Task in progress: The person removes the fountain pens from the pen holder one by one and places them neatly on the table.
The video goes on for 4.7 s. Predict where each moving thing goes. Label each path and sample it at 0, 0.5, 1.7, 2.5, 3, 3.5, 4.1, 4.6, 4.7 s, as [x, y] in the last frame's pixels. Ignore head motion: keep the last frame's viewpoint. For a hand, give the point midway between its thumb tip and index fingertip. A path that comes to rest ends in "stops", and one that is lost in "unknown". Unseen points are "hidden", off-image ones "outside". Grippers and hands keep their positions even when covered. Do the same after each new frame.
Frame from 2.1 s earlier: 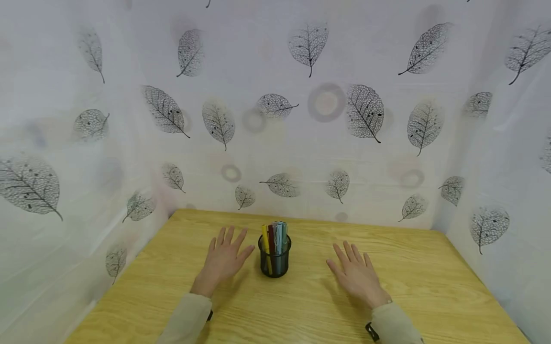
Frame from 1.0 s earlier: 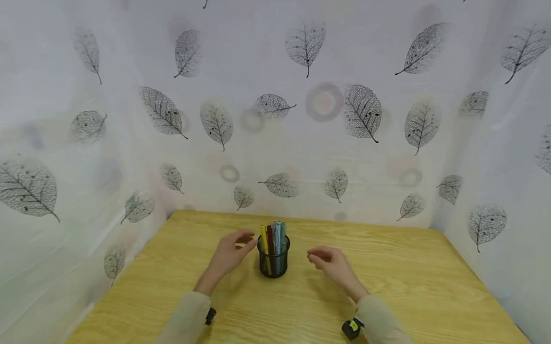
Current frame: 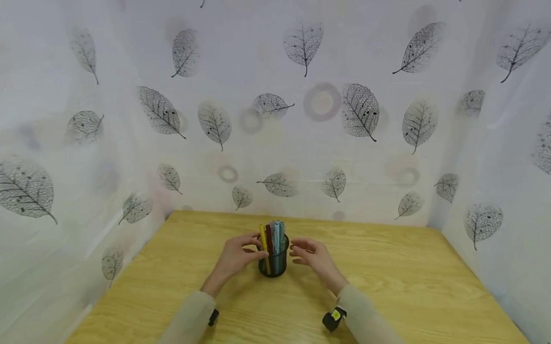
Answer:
sage green fountain pen: [281, 245] [281, 245] hidden [282, 244] [284, 238] [292, 231] [297, 233] [298, 247] [299, 250]
right hand: [292, 245] [288, 240] [279, 227] [287, 223] [291, 217] [301, 213] [304, 213] [301, 226] [300, 230]

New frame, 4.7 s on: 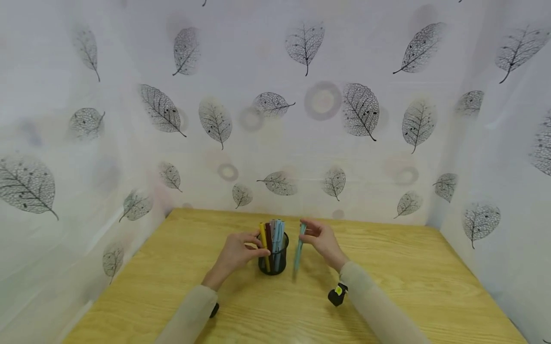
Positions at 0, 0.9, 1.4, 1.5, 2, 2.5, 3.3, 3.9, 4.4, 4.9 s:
sage green fountain pen: [299, 248] [302, 260] stops
right hand: [300, 228] [300, 241] [299, 243] [299, 244] [298, 246] [299, 245] [303, 241] [299, 235] [291, 228] [286, 227]

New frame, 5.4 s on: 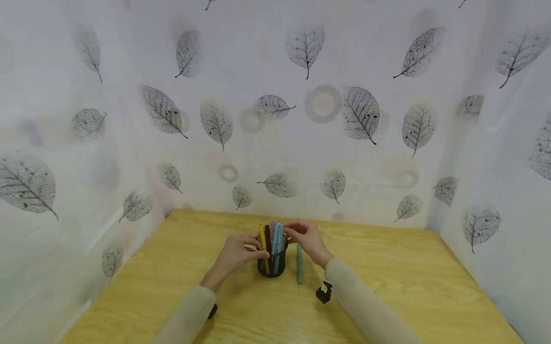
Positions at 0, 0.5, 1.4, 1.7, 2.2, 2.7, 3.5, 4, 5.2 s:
pale sky-blue fountain pen: [278, 247] [278, 247] [280, 247] [280, 248] [280, 247] [279, 247] [281, 244] [282, 244] [291, 229]
right hand: [283, 228] [284, 227] [279, 227] [280, 228] [280, 230] [281, 231] [283, 227] [284, 225] [299, 211]

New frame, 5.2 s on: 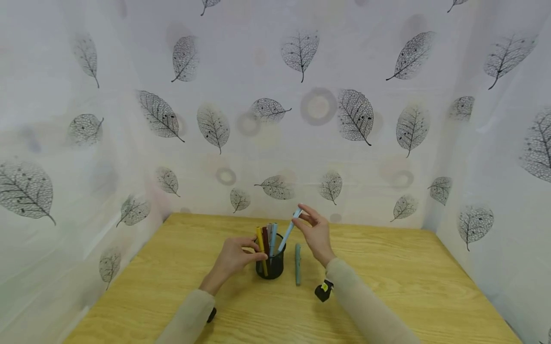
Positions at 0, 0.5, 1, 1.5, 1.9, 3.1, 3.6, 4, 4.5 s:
pale sky-blue fountain pen: [288, 230] [292, 229] [294, 234] [299, 243] [300, 251] [308, 260] [309, 262] stops
right hand: [296, 212] [299, 212] [301, 217] [301, 226] [299, 232] [306, 242] [307, 245] [307, 248] [308, 250]

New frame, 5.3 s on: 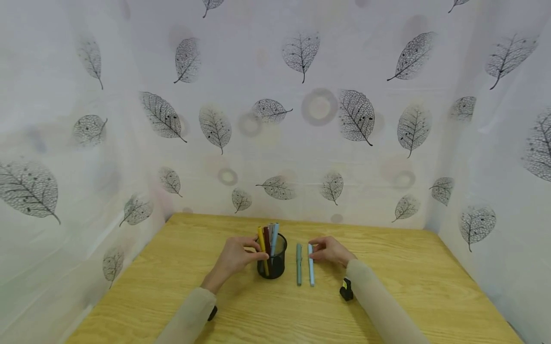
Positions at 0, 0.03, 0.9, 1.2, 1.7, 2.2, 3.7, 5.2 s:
right hand: [309, 251] [309, 251] [311, 249] [313, 248] [313, 241] [303, 241] [279, 232] [277, 231]

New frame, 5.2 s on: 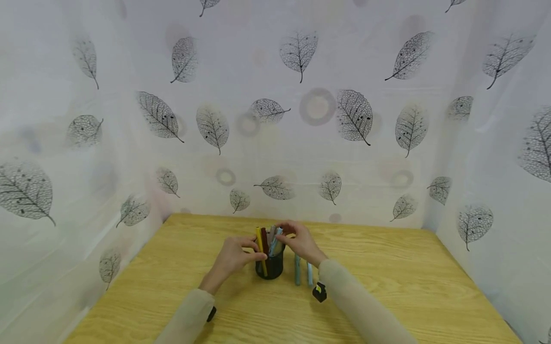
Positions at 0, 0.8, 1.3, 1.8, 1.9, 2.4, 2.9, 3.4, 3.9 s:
gray-blue fountain pen: [273, 248] [272, 249] [273, 246] [272, 248] [272, 248] [272, 247] [274, 243] [279, 241] [283, 235]
right hand: [275, 231] [276, 233] [280, 226] [280, 231] [281, 232] [276, 234] [280, 228] [283, 223] [288, 218]

